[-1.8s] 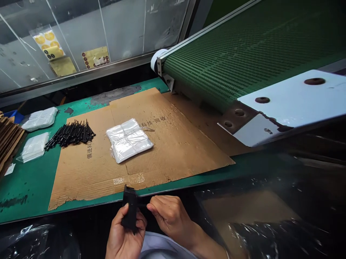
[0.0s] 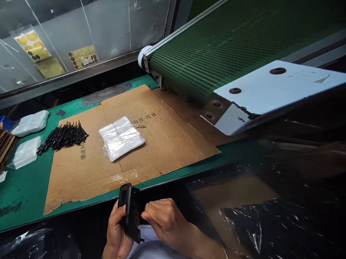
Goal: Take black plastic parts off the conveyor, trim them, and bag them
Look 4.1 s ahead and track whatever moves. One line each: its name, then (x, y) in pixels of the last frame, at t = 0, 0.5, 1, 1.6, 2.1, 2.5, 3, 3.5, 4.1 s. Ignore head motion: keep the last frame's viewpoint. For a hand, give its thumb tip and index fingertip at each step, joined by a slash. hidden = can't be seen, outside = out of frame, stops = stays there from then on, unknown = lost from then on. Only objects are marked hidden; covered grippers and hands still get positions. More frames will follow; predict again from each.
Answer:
black plastic housing: (130, 212) (134, 231) (135, 238) (138, 233) (135, 206) (133, 221) (129, 213) (131, 217) (120, 217)
thin black trimming tool: hidden hidden hidden (151, 213) (142, 233) (142, 240) (141, 248) (144, 207) (146, 175)
left hand: (129, 205)/(126, 198) (129, 224)/(130, 206) (131, 232)/(131, 210) (134, 223)/(135, 206) (128, 195)/(133, 191) (132, 204)/(131, 187) (128, 200)/(126, 185) (126, 206)/(120, 183) (123, 205)/(130, 198)
right hand: (144, 212)/(151, 224) (150, 204)/(159, 218) (150, 220)/(158, 232) (159, 223)/(155, 229) (146, 238)/(145, 228) (147, 204)/(150, 214) (150, 241)/(156, 243) (144, 204)/(151, 221) (153, 175)/(156, 185)

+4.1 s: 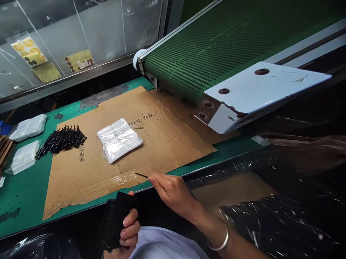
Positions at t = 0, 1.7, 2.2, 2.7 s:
black plastic housing: (119, 219) (142, 167) stops
clear plastic bag: hidden (118, 138) (117, 139) (112, 144)
right hand: (150, 175)/(154, 186) (114, 154)/(115, 150) (112, 151)/(113, 149) (100, 140)/(103, 148)

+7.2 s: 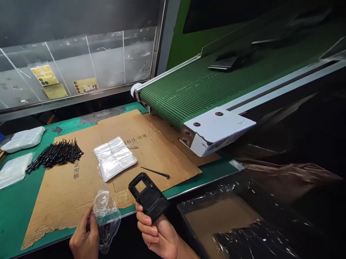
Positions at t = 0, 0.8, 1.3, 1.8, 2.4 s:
black plastic housing: (149, 197) (119, 218) (114, 207) (120, 201) (119, 200)
clear plastic bag: (105, 219) (112, 209) (113, 201) (122, 203) (117, 199)
left hand: (90, 211)/(89, 206) (106, 214)/(105, 203) (123, 229)/(126, 224) unknown
right hand: (145, 211)/(141, 212) (128, 219)/(122, 214) (128, 201)/(130, 189) (128, 197)/(135, 186) (128, 192)/(133, 182)

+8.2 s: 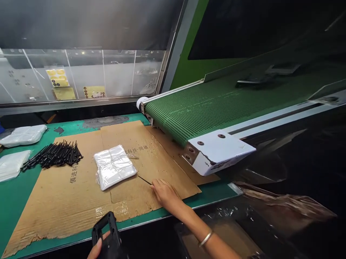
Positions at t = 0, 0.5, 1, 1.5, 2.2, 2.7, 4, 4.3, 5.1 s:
thin black trimming tool: (147, 181) (123, 257) outside (126, 241) outside outside hidden hidden hidden
black plastic housing: hidden (106, 233) (106, 236) (109, 243) (115, 258) (111, 252) outside outside outside
right hand: (151, 184)/(153, 192) (126, 246)/outside (123, 252)/outside (129, 233)/(134, 254) (127, 251)/outside outside (132, 243)/outside (131, 250)/outside outside

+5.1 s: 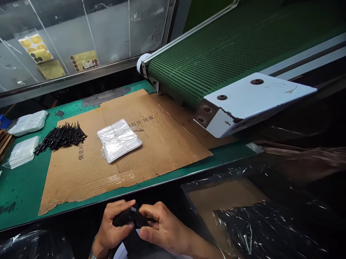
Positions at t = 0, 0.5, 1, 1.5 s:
thin black trimming tool: hidden (138, 231) (137, 236) (135, 240)
black plastic housing: (131, 227) (122, 211) (127, 223) (122, 218)
left hand: (134, 220)/(131, 198) (117, 194)/(120, 187) (122, 202)/(122, 189) (118, 198)/(118, 185)
right hand: (142, 230)/(146, 228) (146, 231)/(142, 230) (134, 208)/(141, 218) (143, 234)/(149, 242)

